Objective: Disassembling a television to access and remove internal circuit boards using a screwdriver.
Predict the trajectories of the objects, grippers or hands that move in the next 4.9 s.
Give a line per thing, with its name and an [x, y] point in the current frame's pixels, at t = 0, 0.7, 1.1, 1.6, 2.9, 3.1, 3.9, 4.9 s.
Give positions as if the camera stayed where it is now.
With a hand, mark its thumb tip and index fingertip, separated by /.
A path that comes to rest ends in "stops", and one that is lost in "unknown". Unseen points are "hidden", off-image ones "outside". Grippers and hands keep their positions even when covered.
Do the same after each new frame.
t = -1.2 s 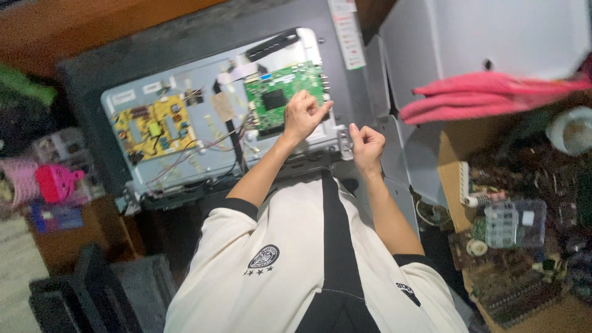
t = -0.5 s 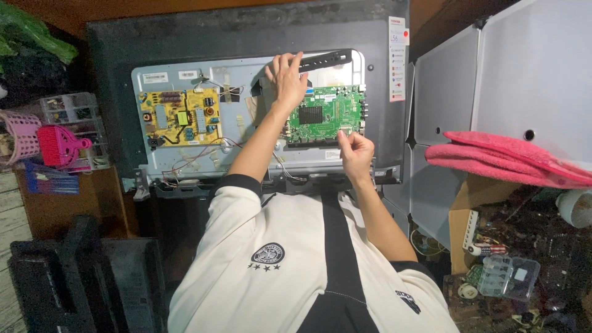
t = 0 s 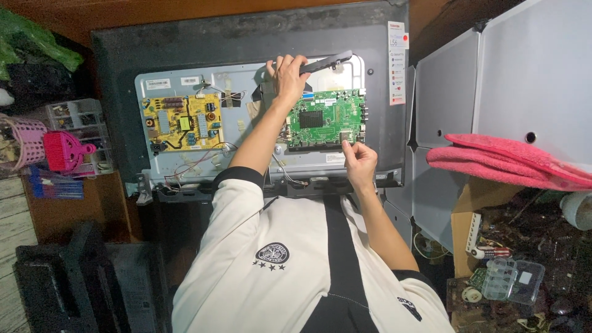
black plastic port cover strip: [322, 63] [357, 138] [388, 166] [438, 197] [401, 161] [382, 151] [382, 149] [384, 137]
left hand: [310, 76]/[306, 63] [336, 141]/[339, 130] [365, 157]/[364, 167] [419, 202]/[417, 212] [391, 178]/[391, 181] [377, 162]/[380, 171] [365, 157]/[365, 159] [368, 158]/[377, 152]
right hand: [345, 142]/[353, 162] [378, 150]/[379, 147] [415, 173]/[406, 175] [433, 204]/[426, 205] [403, 172]/[403, 170] [391, 164]/[396, 159] [400, 158]/[411, 151] [387, 155]/[389, 148]

